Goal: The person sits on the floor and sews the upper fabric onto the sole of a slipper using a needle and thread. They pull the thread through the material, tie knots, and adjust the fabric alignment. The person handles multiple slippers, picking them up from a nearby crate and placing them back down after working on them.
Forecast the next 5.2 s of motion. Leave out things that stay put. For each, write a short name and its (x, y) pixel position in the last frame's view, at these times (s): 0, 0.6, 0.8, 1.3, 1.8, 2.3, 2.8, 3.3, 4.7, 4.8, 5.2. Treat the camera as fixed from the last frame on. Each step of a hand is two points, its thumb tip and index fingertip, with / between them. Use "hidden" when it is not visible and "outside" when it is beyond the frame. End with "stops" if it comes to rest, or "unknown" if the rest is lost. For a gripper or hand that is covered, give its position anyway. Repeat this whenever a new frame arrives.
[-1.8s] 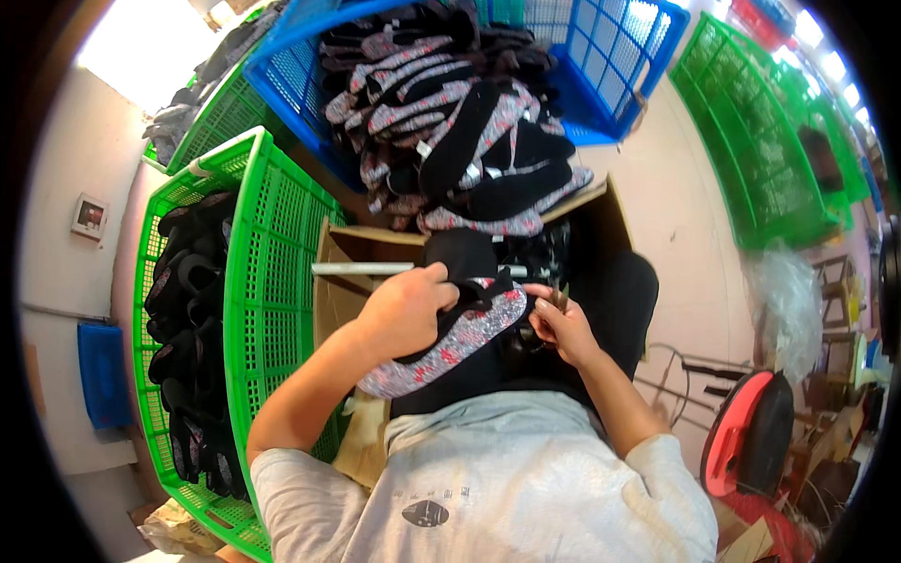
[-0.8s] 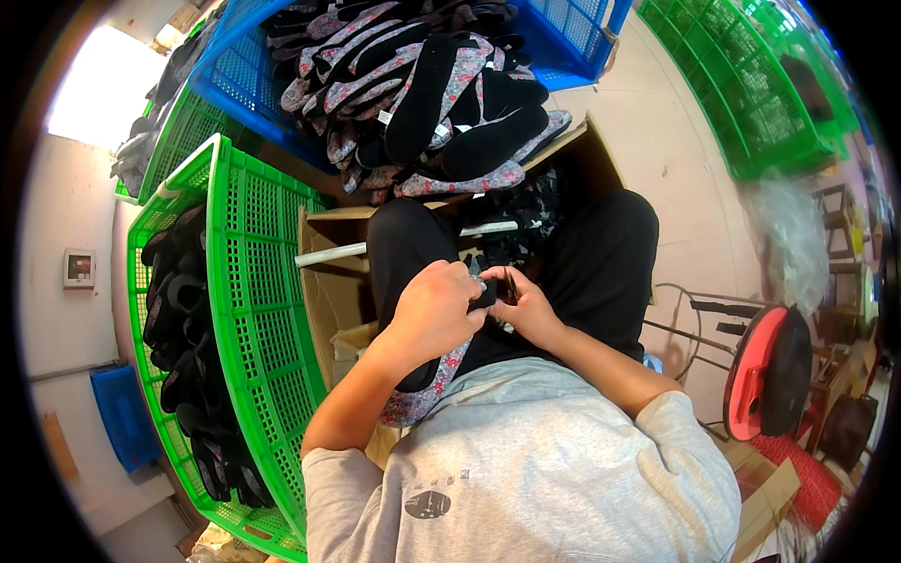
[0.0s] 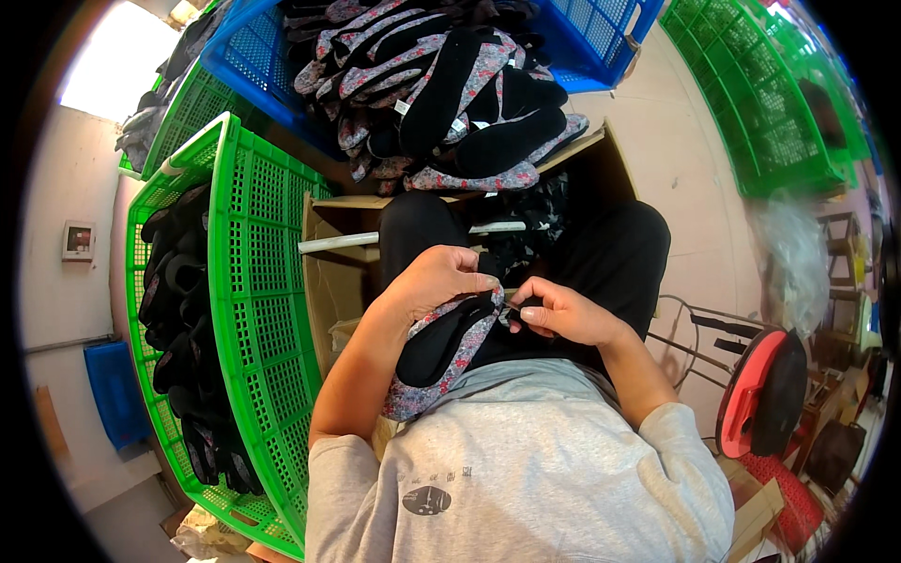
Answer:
small dark thread snips: (522, 305) (505, 303) (504, 301) (502, 296) (504, 296) (513, 283) (504, 293) (501, 301) (520, 293) (519, 291) (507, 280)
left hand: (493, 282)/(483, 288) (502, 280)/(489, 286) (504, 280)/(488, 286) (506, 276)/(491, 281) (508, 277)/(491, 282) (475, 246)/(483, 247) (465, 305)/(464, 303) (466, 293)/(465, 293) (475, 312)/(502, 302) (476, 312)/(497, 304) (453, 288)/(469, 276)
right hand: (523, 310)/(514, 309) (511, 300)/(507, 305) (510, 299)/(508, 304) (509, 293)/(512, 302) (509, 294)/(509, 303) (522, 279)/(519, 291) (508, 283)/(504, 291) (500, 298)/(502, 301) (531, 288)/(515, 292) (530, 287)/(515, 291) (520, 278)/(503, 277)

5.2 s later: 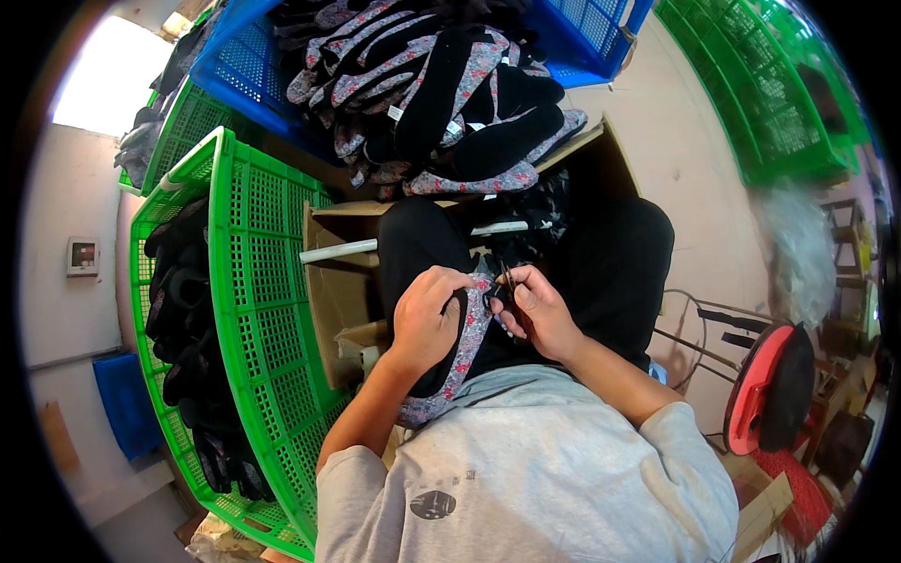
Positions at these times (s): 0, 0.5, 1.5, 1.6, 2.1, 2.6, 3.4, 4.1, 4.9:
black and floral fabric slipper: (453, 352) (456, 353) (462, 349) (464, 349) (441, 349) (444, 328) (464, 314) (466, 346) (483, 349)
small dark thread snips: (507, 286) (491, 301) (495, 289) (508, 274) (548, 262) (488, 268) hidden hidden (502, 273)
left hand: (453, 296)/(468, 284) (448, 290)/(450, 274) (454, 288)/(457, 277) (453, 287)/(456, 277) (437, 291)/(432, 279) (452, 262)/(438, 253) (450, 253)/(455, 221) (446, 325)/(457, 300) (460, 323)/(500, 318)
right hand: (520, 284)/(504, 283) (475, 311)/(476, 297) (495, 287)/(490, 288) (512, 272)/(504, 272) (523, 268)/(528, 281) (461, 288)/(474, 217) (494, 245)/(485, 218) (511, 312)/(491, 300) (482, 303)/(469, 300)

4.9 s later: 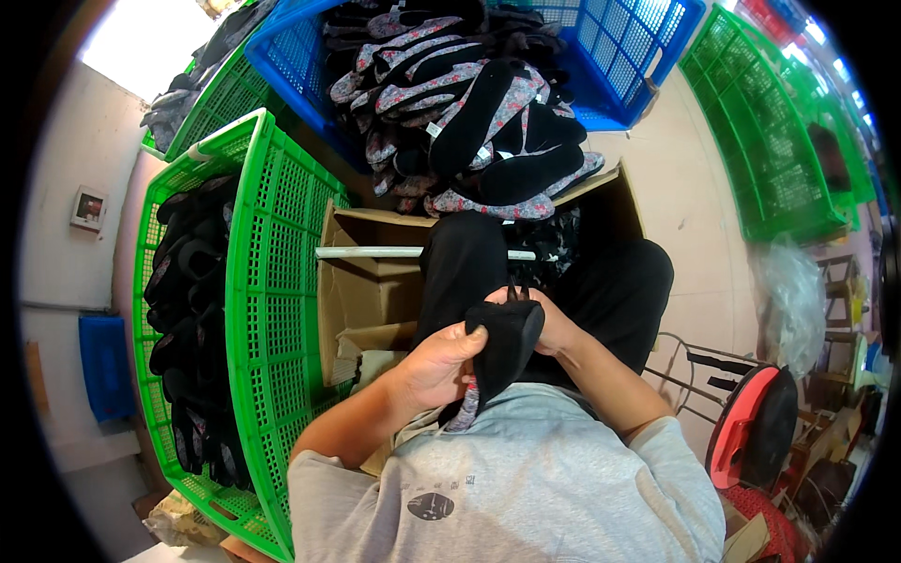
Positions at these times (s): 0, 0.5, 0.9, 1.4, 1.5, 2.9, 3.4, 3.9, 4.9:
black and floral fabric slipper: (493, 356) (480, 333) (479, 334) (479, 338) (479, 338) (472, 327) (471, 330) (468, 321) (466, 313)
small dark thread snips: (517, 290) (527, 297) (521, 303) (525, 315) (524, 315) (518, 310) (516, 314) (530, 296) (502, 269)
left hand: (479, 326)/(513, 329) (475, 285)/(478, 274) (477, 277)/(468, 309) (472, 281)/(464, 311) (474, 283)/(465, 311) (460, 317)/(443, 308) (448, 319)/(433, 316) (443, 297)/(435, 283) (454, 277)/(449, 271)
right hand: (495, 315)/(483, 311) (504, 303)/(501, 301) (496, 322)/(501, 313) (495, 329)/(509, 325) (496, 327)/(509, 325) (491, 321)/(492, 310) (492, 322)/(493, 316) (508, 304)/(520, 293) (477, 275)/(482, 263)

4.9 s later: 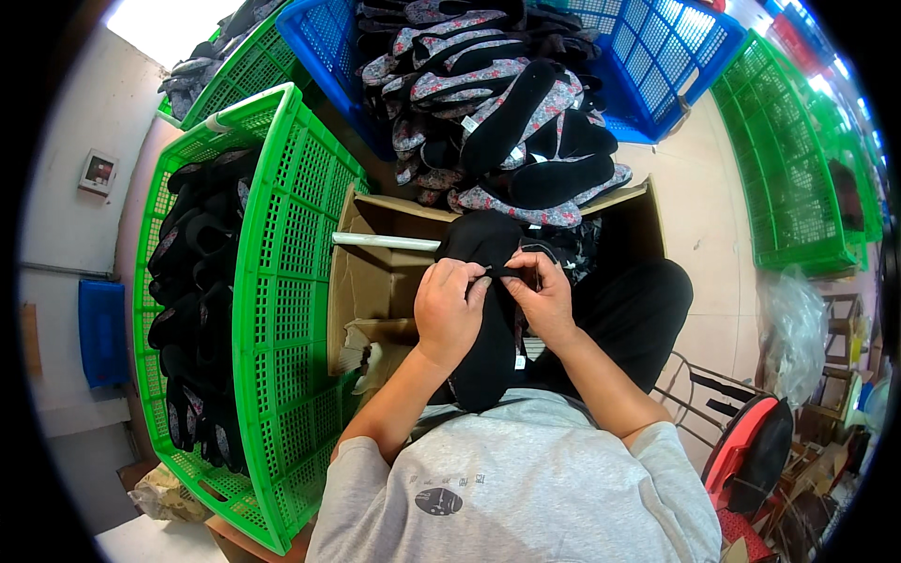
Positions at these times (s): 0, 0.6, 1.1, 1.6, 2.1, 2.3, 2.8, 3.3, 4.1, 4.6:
black and floral fabric slipper: (489, 318) (482, 319) (487, 319) (485, 318) (485, 320) (485, 320) (483, 322) (486, 320) (482, 341) (467, 329)
small dark thread snips: (529, 277) (531, 278) (531, 278) (549, 254) (500, 267) (497, 269) (496, 271) (558, 278) (533, 323) (525, 321)
left hand: (481, 280)/(477, 274) (449, 276)/(444, 272) (481, 278)/(476, 274) (474, 275)/(468, 273) (474, 271)/(470, 272) (475, 270)/(471, 270) (475, 269)/(470, 270) (406, 258)/(403, 255) (545, 255)/(549, 251) (442, 308)/(438, 290)
right hand: (503, 280)/(510, 268) (505, 278)/(512, 271) (505, 279)/(511, 270) (530, 263)/(516, 249) (512, 275)/(519, 261) (510, 276)/(520, 264) (506, 278)/(516, 265) (547, 290)/(551, 265) (505, 334)/(513, 316) (495, 336)/(508, 318)

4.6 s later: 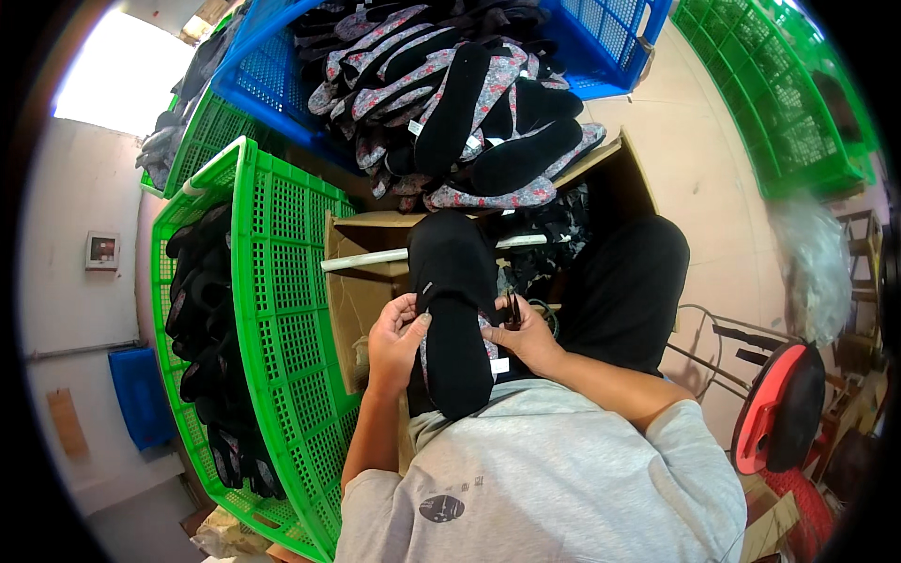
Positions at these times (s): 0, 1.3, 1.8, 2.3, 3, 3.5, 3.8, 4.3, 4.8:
black and floral fabric slipper: (456, 331) (399, 303) (407, 299) (413, 310) (418, 305) (419, 311) (418, 311) (423, 307) (426, 306)
small dark thread snips: (512, 311) (516, 322) (518, 314) (521, 323) (528, 319) (531, 293) (504, 297) (485, 306) (496, 300)
left hand: (425, 316)/(419, 299) (354, 305)/(353, 285) (397, 309)/(395, 293) (437, 315)/(431, 297) (444, 289)/(435, 291) (441, 275)/(434, 279) (442, 273)/(434, 276) (455, 269)/(446, 272) (455, 265)/(448, 269)
right hand: (484, 332)/(495, 311) (491, 335)/(485, 304) (492, 326)/(488, 297) (494, 334)/(493, 311) (499, 332)/(498, 311) (527, 304)/(521, 281) (504, 308)/(496, 294) (492, 317)/(484, 302) (502, 315)/(492, 295)

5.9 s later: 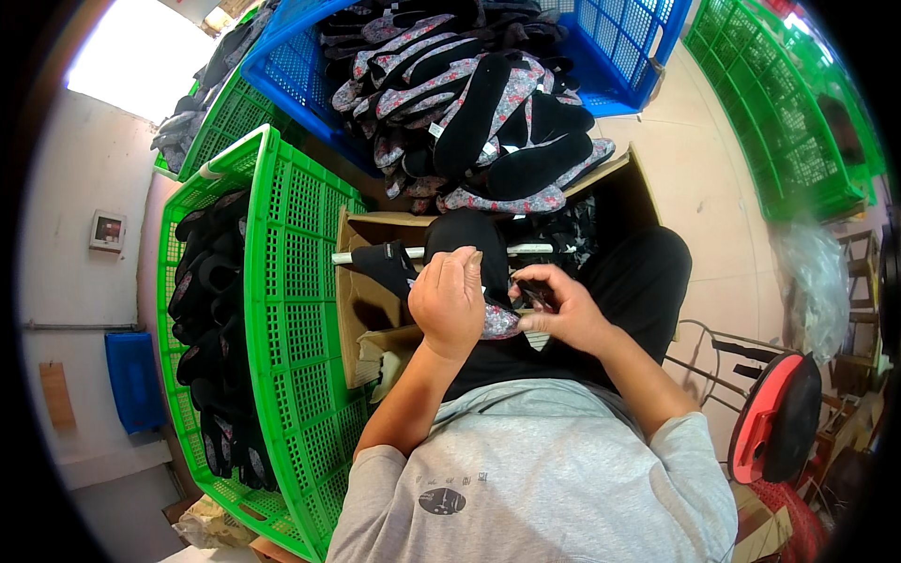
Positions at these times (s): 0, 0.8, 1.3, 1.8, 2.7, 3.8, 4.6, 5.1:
small dark thread snips: (531, 294) (529, 311) (536, 307) (536, 294) (524, 287) (526, 296) (510, 302) (528, 321)
left hand: (476, 256)/(471, 254) (502, 309)/(502, 305) (491, 278)/(483, 281) (491, 277)/(484, 276) (487, 270)/(489, 262) (495, 290)/(491, 285) (492, 280)/(490, 276) (476, 259)/(480, 245)
right hand: (521, 327)/(517, 278) (505, 336)/(506, 294) (515, 336)/(509, 303) (513, 309)/(518, 306) (516, 312)/(520, 309) (527, 300)/(514, 287) (513, 315)/(505, 298) (509, 356)/(504, 308)

